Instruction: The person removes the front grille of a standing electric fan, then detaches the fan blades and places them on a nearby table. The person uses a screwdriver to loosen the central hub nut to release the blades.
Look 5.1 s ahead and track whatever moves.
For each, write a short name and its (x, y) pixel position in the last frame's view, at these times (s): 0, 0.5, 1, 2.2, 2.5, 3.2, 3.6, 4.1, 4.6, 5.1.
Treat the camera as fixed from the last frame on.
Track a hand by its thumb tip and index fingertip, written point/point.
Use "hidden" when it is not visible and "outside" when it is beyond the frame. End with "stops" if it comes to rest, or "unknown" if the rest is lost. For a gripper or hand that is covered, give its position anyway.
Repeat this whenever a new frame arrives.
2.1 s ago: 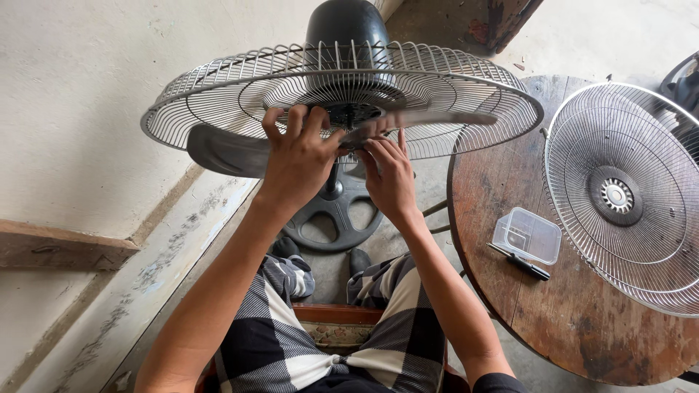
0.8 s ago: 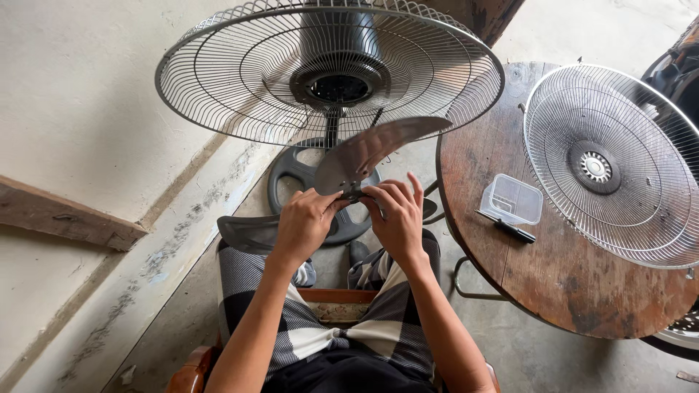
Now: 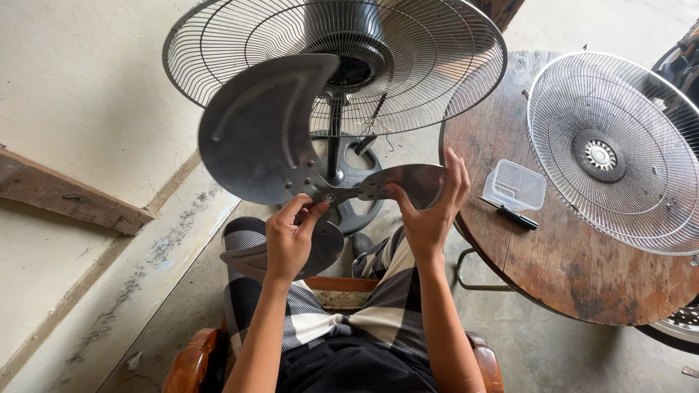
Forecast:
three-blade metal fan propeller: (330, 195) (310, 194) (309, 191) (407, 181) (434, 178) (469, 188) (496, 213) (568, 200) (608, 167) (596, 171)
left hand: (326, 205)/(322, 204) (308, 205)/(311, 204) (305, 202)/(309, 198) (382, 267)/(384, 256) (393, 261)/(400, 248) (426, 266)/(433, 251) (459, 288)/(466, 273) (519, 264)/(517, 250) (584, 207)/(575, 203) (586, 194)/(566, 194)
right hand: (387, 189)/(449, 153) (387, 196)/(419, 171) (367, 224)/(357, 215) (444, 246)/(440, 239) (465, 250)/(460, 241) (478, 282)/(476, 270) (510, 312)/(514, 289) (570, 296)/(563, 280) (614, 243)/(607, 237) (611, 226)/(603, 240)

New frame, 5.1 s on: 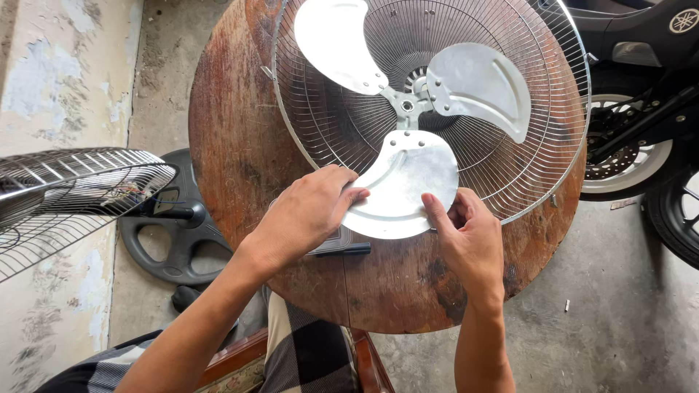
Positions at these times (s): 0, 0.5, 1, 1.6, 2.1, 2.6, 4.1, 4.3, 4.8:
three-blade metal fan propeller: (406, 106) (403, 111) (393, 99) stops
black-handled screwdriver: (341, 251) (341, 251) (341, 251) (314, 247) (289, 256) (149, 301) outside (1, 148) outside
left hand: (361, 189)/(350, 189) (365, 194)/(350, 186) (334, 235)/(331, 209) (235, 309)/(221, 294) (203, 334)/(186, 321) outside outside outside outside
right hand: (424, 197)/(432, 208) (428, 201)/(442, 213) (395, 253)/(423, 224) (322, 275)/(324, 249) (299, 267)/(295, 252) (150, 322)/(150, 301) outside outside outside

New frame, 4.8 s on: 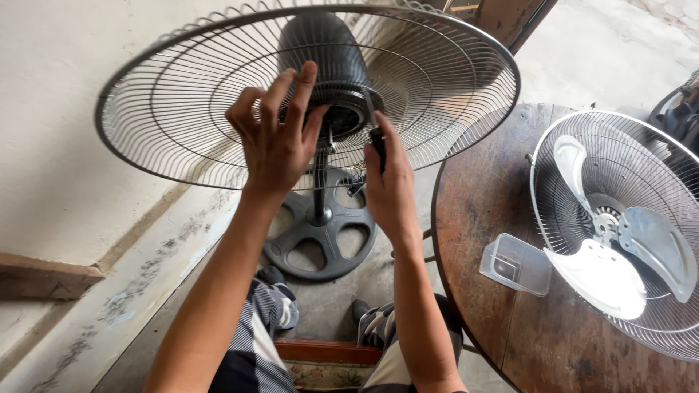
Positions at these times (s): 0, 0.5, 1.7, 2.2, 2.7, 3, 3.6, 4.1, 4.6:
black-handled screwdriver: (376, 133) (354, 147) (347, 151) (341, 157) stops
left hand: (323, 107)/(308, 76) (318, 110)/(298, 77) (312, 119)/(295, 97) (330, 152)/(332, 154) (332, 153)/(338, 159) (336, 153)/(343, 161) (335, 154)/(346, 162) (334, 154)/(342, 163) (337, 159)/(339, 172)
right hand: (366, 143)/(380, 108) (353, 164)/(355, 133) (353, 175)/(353, 141) (348, 171)/(349, 141) (350, 186)/(345, 167) (350, 189)/(343, 178) (349, 191)/(348, 176) (351, 193)/(336, 207) (347, 193)/(338, 210)

